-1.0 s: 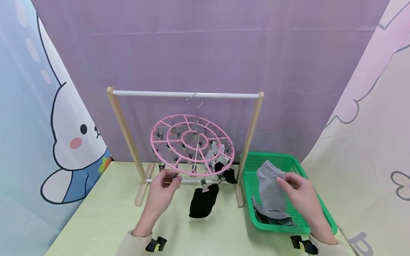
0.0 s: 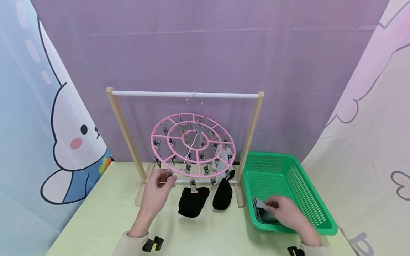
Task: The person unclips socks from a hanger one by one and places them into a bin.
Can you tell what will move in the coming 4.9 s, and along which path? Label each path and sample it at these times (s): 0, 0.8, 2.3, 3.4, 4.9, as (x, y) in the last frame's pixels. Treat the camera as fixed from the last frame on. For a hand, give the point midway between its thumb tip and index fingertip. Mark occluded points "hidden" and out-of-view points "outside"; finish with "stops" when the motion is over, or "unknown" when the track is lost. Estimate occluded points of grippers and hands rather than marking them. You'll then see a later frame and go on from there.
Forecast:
gray sock: (264, 209) (278, 216) stops
black sock: (192, 202) (192, 202) (195, 207) (198, 212) (206, 228)
left hand: (173, 175) (173, 176) (169, 176) (190, 185) (193, 190)
right hand: (263, 207) (237, 190) (202, 200) (202, 200) (203, 217)

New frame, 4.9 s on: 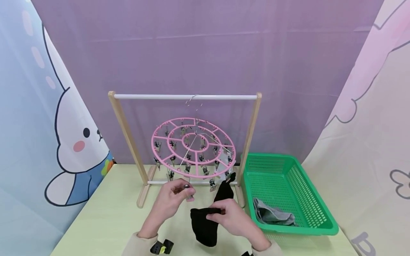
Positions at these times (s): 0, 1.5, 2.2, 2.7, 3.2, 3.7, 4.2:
black sock: (204, 225) (261, 184) (282, 192) (253, 214) (259, 214) stops
black sock: (224, 191) (224, 191) (224, 191) (224, 191) (224, 191) (224, 191) (200, 203)
left hand: (193, 191) (172, 176) (168, 175) (166, 174) (167, 174) stops
right hand: (204, 217) (269, 177) (284, 185) (258, 211) (248, 200) (222, 194) (212, 198)

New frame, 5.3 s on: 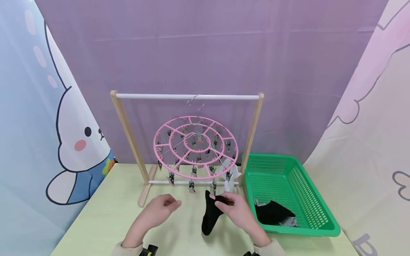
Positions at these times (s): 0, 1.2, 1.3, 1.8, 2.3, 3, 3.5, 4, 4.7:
black sock: (211, 213) (208, 221) (207, 221) (202, 222) (202, 221) (218, 223) (235, 207) (255, 189) (289, 184)
left hand: (179, 203) (210, 188) (210, 189) (208, 193) (207, 194) (200, 189) (192, 186) (182, 184) (174, 180)
right hand: (213, 202) (210, 209) (211, 209) (208, 210) (205, 209) (217, 211) (239, 196) (265, 179) (290, 175)

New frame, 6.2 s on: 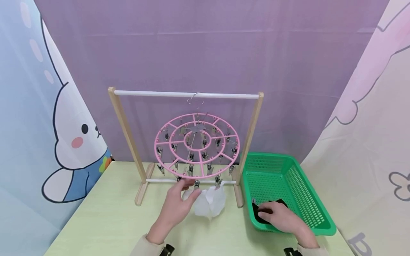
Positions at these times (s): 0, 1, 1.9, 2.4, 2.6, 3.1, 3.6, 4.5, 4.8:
black sock: (264, 211) (273, 212) stops
white sock: (201, 204) (201, 204) (203, 211) (202, 217) (203, 219) (204, 219) (213, 222) (258, 191) (273, 183)
left hand: (197, 186) (199, 185) (198, 184) (199, 186) (200, 189) (200, 187) (191, 183) (177, 180) (174, 179)
right hand: (256, 213) (245, 197) (203, 207) (200, 211) (201, 213) (202, 215) (219, 220) (261, 183) (277, 176)

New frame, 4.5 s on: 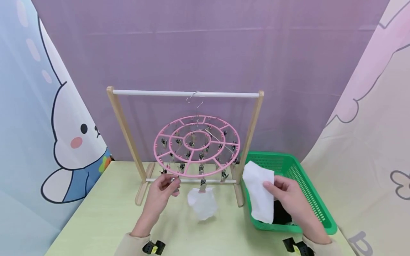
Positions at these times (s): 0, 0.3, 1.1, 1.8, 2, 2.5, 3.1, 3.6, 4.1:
white sock: (259, 191) (274, 183) (266, 207) (276, 205) (276, 204) (275, 205) (283, 213) stops
left hand: (178, 180) (174, 179) (170, 177) (165, 177) (168, 179) (199, 184) (202, 185) stops
right hand: (261, 182) (278, 175) (269, 209) (267, 216) (266, 216) (265, 215) (253, 195) (241, 188) (214, 195)

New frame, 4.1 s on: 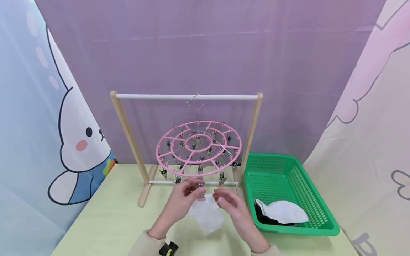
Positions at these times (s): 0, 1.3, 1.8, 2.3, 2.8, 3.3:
white sock: (207, 214) (206, 224) (227, 216) (255, 199) (283, 182) (271, 205)
left hand: (203, 187) (199, 188) (194, 187) (190, 184) (186, 182) (185, 181)
right hand: (215, 196) (206, 220) (232, 216) (254, 191) (282, 177) (276, 200)

